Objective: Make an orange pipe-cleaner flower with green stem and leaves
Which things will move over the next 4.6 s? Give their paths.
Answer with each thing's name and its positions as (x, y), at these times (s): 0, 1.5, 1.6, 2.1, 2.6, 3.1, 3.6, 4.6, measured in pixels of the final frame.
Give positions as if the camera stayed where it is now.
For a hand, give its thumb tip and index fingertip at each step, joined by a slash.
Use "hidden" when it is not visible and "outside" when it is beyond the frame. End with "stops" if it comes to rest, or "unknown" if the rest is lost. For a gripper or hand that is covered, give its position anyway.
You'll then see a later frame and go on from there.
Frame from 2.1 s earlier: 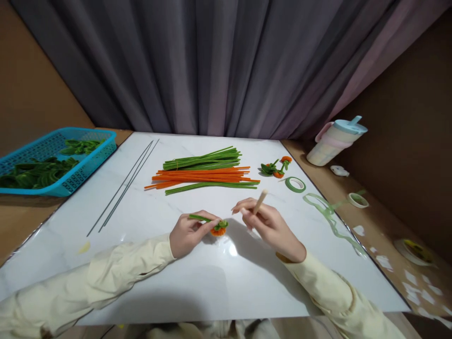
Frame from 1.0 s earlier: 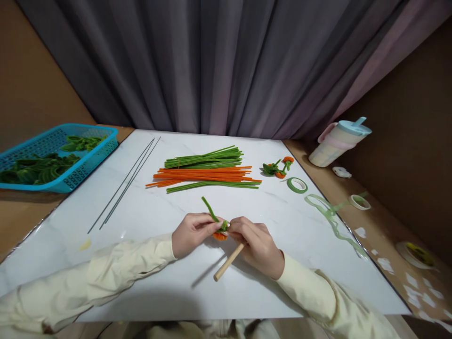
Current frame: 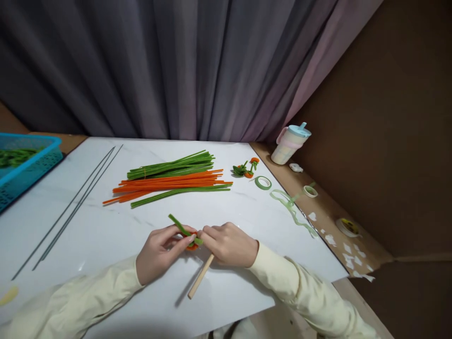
orange pipe-cleaner flower with green stem: (193, 242) (189, 235) (189, 236) (192, 242) (191, 239) (193, 238) (194, 239) (194, 230)
wooden stick: (203, 270) (223, 230) (211, 233) (214, 263) (219, 256) (215, 234) (217, 244) (215, 235)
left hand: (191, 238)/(195, 235) (189, 228)/(189, 227) (189, 229)/(190, 228) (195, 235)/(193, 232) (190, 233)/(192, 232) (187, 237)/(194, 232) (195, 230)/(196, 231) (195, 235)/(191, 225)
right hand: (206, 245)/(201, 243) (212, 217)/(213, 231) (206, 228)/(207, 237) (208, 245)/(205, 251) (207, 234)/(203, 235) (199, 230)/(204, 242) (206, 233)/(213, 244) (204, 230)/(204, 239)

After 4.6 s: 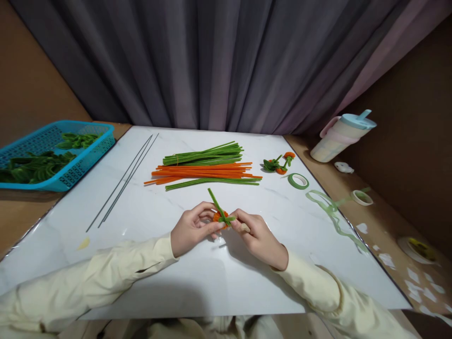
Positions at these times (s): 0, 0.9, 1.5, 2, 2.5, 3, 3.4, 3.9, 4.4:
wooden stick: (244, 228) (245, 225) (247, 224) (249, 225) (245, 233) (242, 240) (242, 241) (244, 243) (241, 251)
left hand: (224, 224)/(220, 215) (224, 227)/(224, 215) (225, 227)/(221, 211) (223, 226)/(228, 216) (226, 235)/(228, 217) (227, 234)/(228, 221) (224, 230)/(225, 222) stops
right hand: (233, 221)/(232, 230) (228, 223)/(234, 233) (227, 223)/(228, 229) (234, 216)/(227, 211) (235, 220)/(231, 217) (239, 222)/(234, 223) (240, 221)/(236, 224) (241, 225)/(236, 225) (243, 232)/(237, 235)

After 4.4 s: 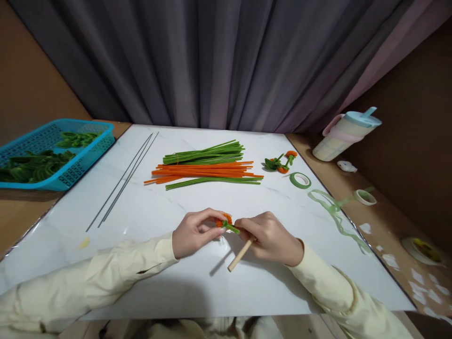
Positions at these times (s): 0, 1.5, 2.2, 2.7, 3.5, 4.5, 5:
wooden stick: (242, 251) (276, 220) (273, 239) (273, 242) (273, 237) (270, 240) (265, 238)
right hand: (244, 232)/(239, 236) (245, 229)/(243, 229) (246, 232)/(237, 231) (248, 234)/(245, 239) (246, 230)/(238, 230) (245, 229)/(245, 234) (237, 224)/(244, 232)

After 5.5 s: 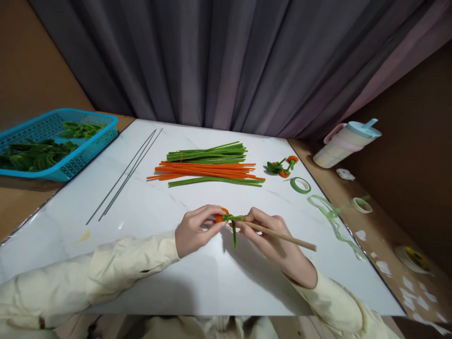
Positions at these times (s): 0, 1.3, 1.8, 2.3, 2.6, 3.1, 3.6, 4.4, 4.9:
orange pipe-cleaner flower with green stem: (225, 217) (224, 218) (223, 218) (224, 218) (228, 222) (230, 227) (227, 225) (230, 222) (228, 225)
wooden stick: (273, 234) (265, 250) (268, 241) (301, 216) (259, 233) (242, 230) (241, 228) (256, 212) (253, 244)
left hand: (223, 224)/(226, 216) (223, 223)/(226, 215) (223, 224)/(227, 216) (229, 224)/(224, 215) (230, 228)/(226, 217) (232, 235)/(229, 224) (232, 235)/(228, 221) (227, 227)/(227, 220) (229, 233)/(229, 225)
right hand: (241, 222)/(250, 235) (243, 230)/(240, 237) (240, 228)/(244, 236) (261, 210)/(256, 221) (247, 225)/(239, 229) (238, 235)/(236, 237) (240, 225)/(239, 230) (241, 219)/(241, 228) (240, 228)/(236, 234)

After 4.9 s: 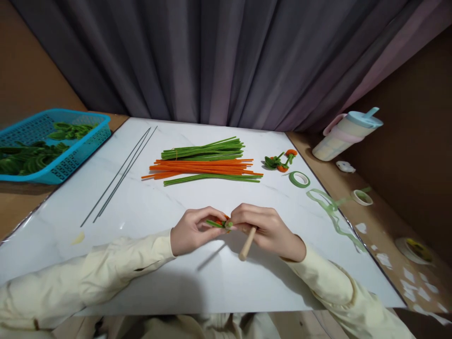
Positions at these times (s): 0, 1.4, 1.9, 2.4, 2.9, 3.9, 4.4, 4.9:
wooden stick: (249, 241) (240, 273) (269, 210) (251, 221) (250, 218) (232, 220) (226, 217) (231, 208)
left hand: (225, 230)/(226, 222) (230, 223)/(228, 223) (227, 219)/(227, 216) (228, 223)/(228, 220) (222, 201)/(216, 212) (221, 222)/(222, 234) (222, 219)/(223, 228) (222, 216)/(218, 225)
right hand: (235, 225)/(231, 232) (239, 233)/(232, 237) (249, 208)/(249, 220) (244, 225)/(239, 229) (246, 222)/(241, 223) (234, 227)/(229, 227) (236, 226)/(228, 222) (228, 216)/(229, 221)

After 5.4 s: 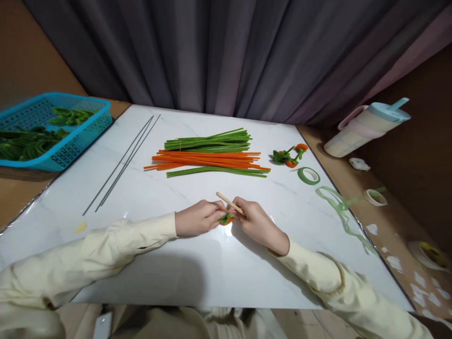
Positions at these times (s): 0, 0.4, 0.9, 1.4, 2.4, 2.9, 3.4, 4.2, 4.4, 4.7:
orange pipe-cleaner flower with green stem: (226, 218) (227, 218) (225, 212) (226, 204) (226, 208) (228, 207) (210, 184) stops
wooden stick: (232, 203) (237, 198) (238, 208) (220, 234) (221, 234) (229, 236) (262, 190) (242, 227) (242, 227) (244, 230)
left hand: (225, 218)/(224, 223) (228, 211)/(221, 221) (227, 204)/(221, 211) (226, 200)/(224, 208) (230, 200)/(224, 211) (230, 193)/(236, 203) (216, 183)/(218, 180) (209, 184)/(216, 173) (210, 183)/(216, 173) (212, 185)/(218, 176)
right hand: (236, 213)/(233, 217) (231, 211)/(232, 216) (237, 207)/(234, 208) (234, 214)/(229, 203) (237, 218)/(232, 211) (242, 214)/(231, 202) (255, 183)/(243, 190) (224, 188)/(216, 192) (223, 190)/(218, 188) (225, 191)/(219, 189)

